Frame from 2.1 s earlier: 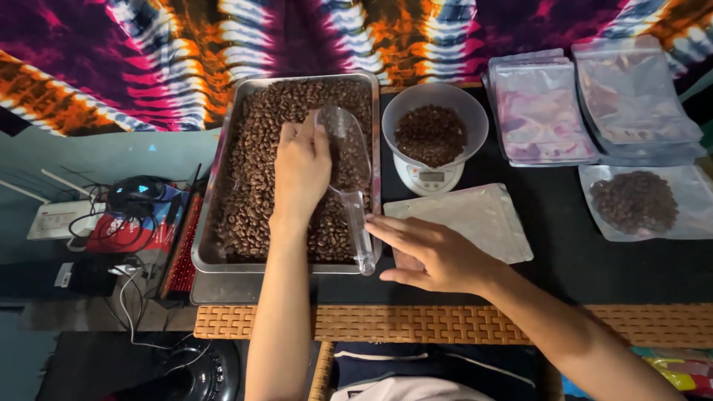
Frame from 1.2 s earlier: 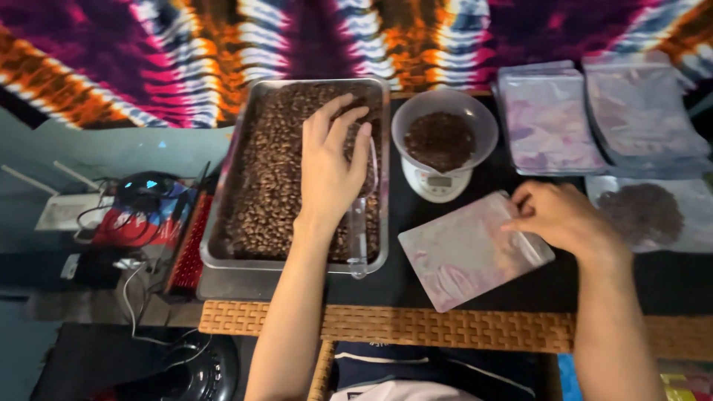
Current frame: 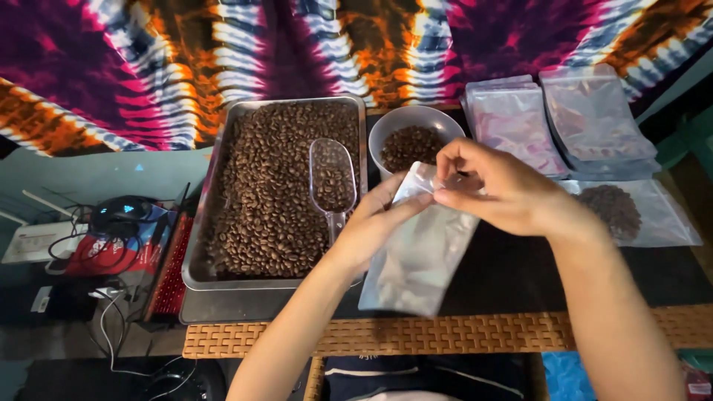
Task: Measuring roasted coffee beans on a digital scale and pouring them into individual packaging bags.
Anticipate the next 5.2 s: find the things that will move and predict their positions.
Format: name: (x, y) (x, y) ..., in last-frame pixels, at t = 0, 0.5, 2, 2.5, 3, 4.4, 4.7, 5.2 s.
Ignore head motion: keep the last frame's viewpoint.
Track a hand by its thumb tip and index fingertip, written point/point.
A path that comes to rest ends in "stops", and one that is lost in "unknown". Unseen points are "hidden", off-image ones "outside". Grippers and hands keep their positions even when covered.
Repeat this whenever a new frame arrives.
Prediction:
translucent plastic bowl: (416, 140) (416, 140) (416, 140) (439, 136) (452, 140) (456, 143) stops
clear zip pouch: (419, 245) (455, 279) (452, 270) stops
left hand: (429, 197)/(435, 176) (459, 219)/(461, 222) (440, 204)/(478, 222) (428, 208)/(437, 223) (426, 204)/(435, 217) (414, 210)/(417, 218) (417, 207)/(411, 217) (418, 199)/(419, 206)
right hand: (438, 197)/(443, 183) (462, 206)/(444, 198) (452, 143)/(463, 139) (486, 159)/(485, 127) (500, 165)/(499, 128) (504, 159)/(514, 128) (502, 157)/(512, 124) (504, 159)/(517, 131)

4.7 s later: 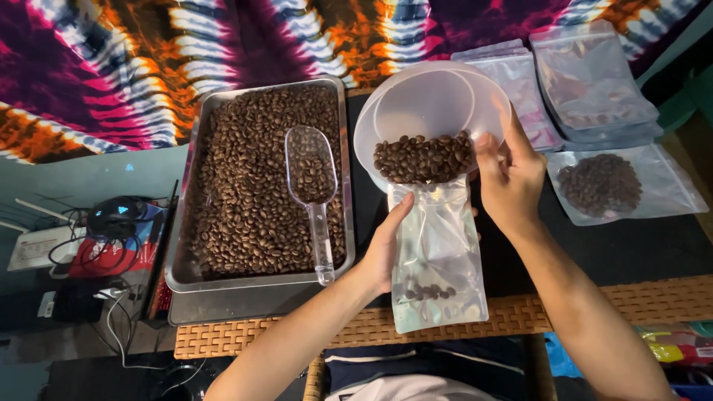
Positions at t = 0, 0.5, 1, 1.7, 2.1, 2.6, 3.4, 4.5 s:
translucent plastic bowl: (431, 125) (434, 127) (435, 129) (450, 142) (460, 146) (485, 95) (397, 124) (398, 125)
clear zip pouch: (437, 256) (436, 257) (437, 255) (434, 251) hidden hidden (435, 250) (428, 216)
left hand: (401, 193)/(401, 202) (401, 186)/(407, 191) (406, 188)/(413, 196) (427, 186)/(426, 196) unknown
right hand: (485, 135)/(494, 98) (487, 137)/(500, 105) (491, 142)/(506, 109) (507, 152)/(526, 114) (517, 151)/(536, 119) (516, 126)/(532, 92) (430, 126)/(435, 131) (443, 171)/(466, 180)

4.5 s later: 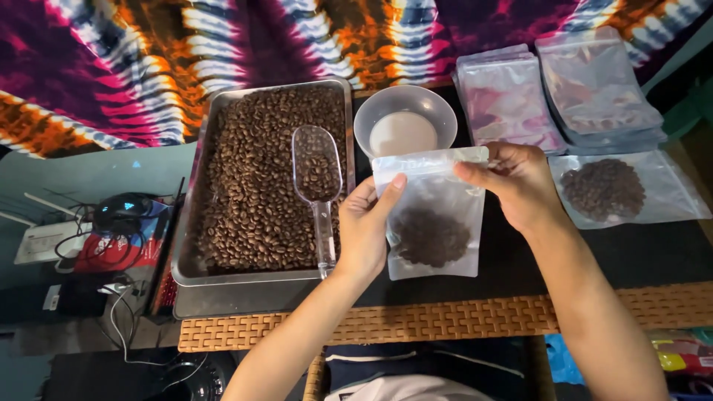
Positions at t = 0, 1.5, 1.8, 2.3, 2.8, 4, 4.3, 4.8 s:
clear zip pouch: (432, 214) (425, 212) (427, 211) (463, 188) (549, 203) (607, 190) (610, 189) (604, 188)
left hand: (403, 173)/(401, 173) (416, 175)/(411, 176) (405, 170)/(404, 176) (459, 202)/(449, 199) (529, 229)/(500, 181) (590, 196)/(579, 160) (576, 219)/(570, 184) (439, 182)/(434, 183)
right hand: (448, 170)/(470, 178) (422, 174)/(442, 198) (446, 174)/(475, 210) (498, 166)/(478, 165) (622, 211)/outside (655, 201)/(695, 186) (674, 201)/(705, 182) (514, 189)/(510, 176)

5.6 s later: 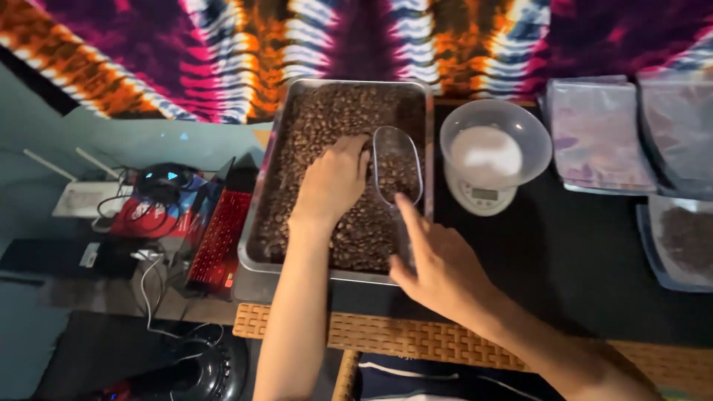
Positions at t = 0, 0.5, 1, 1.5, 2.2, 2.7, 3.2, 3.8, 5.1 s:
clear plastic scoop: (400, 193) (414, 206) (386, 200) (386, 188) (413, 185) (423, 185) (423, 180) (425, 176) (527, 198)
left hand: (368, 151)/(368, 140) (348, 138)/(331, 128) (361, 130)/(358, 164) (348, 113)/(350, 119) (353, 107)/(373, 129) (408, 163)/(398, 166) (371, 134)/(371, 137) (360, 120)/(355, 129) (478, 209)/(450, 145)
right hand: (397, 261)/(399, 195) (455, 253)/(439, 217) (407, 244)/(398, 219) (422, 221)/(419, 202) (470, 220)/(462, 198) (477, 216)/(468, 194) (480, 214)/(472, 194) (486, 212)/(479, 190) (491, 219)/(534, 157)

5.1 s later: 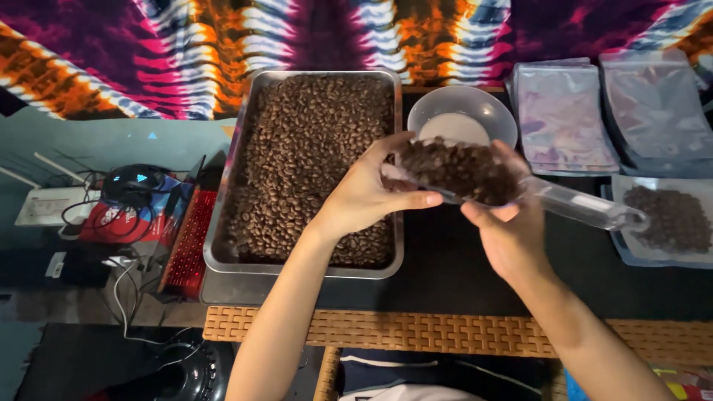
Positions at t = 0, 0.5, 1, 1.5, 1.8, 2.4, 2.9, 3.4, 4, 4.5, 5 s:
clear plastic scoop: (496, 184) (595, 127) (598, 125) (587, 128) (584, 128) (583, 129) (594, 127) stops
left hand: (440, 197)/(415, 133) (428, 188)/(421, 143) (435, 195)/(438, 154) (429, 186)/(424, 146) (428, 189)/(427, 148) (428, 188)/(422, 155) (426, 186)/(420, 149) stops
right hand: (458, 207)/(499, 142) (563, 148)/(609, 106) (561, 139)/(608, 105) (541, 149)/(591, 101) (538, 149)/(585, 99) (539, 145)/(588, 101) (552, 145)/(595, 100) (552, 145)/(589, 103) (545, 150)/(594, 99) stops

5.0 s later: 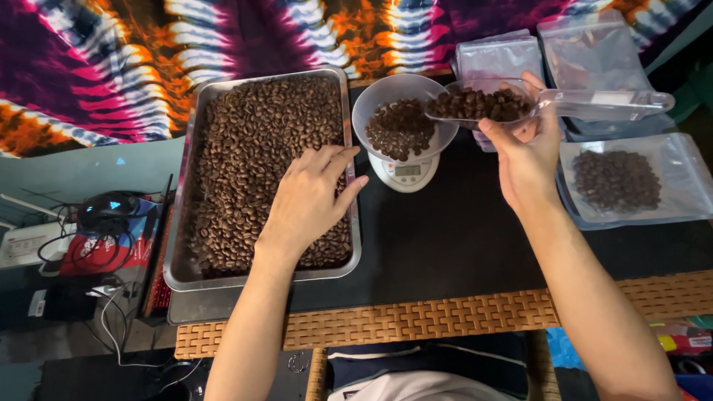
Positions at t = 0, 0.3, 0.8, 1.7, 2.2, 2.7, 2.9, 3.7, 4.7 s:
clear plastic scoop: (521, 101) (530, 97) (526, 99) (514, 105) stops
right hand: (481, 124)/(524, 74) (495, 115)/(535, 70) (488, 118)/(530, 70) (475, 131)/(512, 76) (473, 123)/(518, 86) (483, 119)/(521, 84) (484, 117)/(522, 83) (471, 134)/(522, 69) (487, 111)/(521, 79)

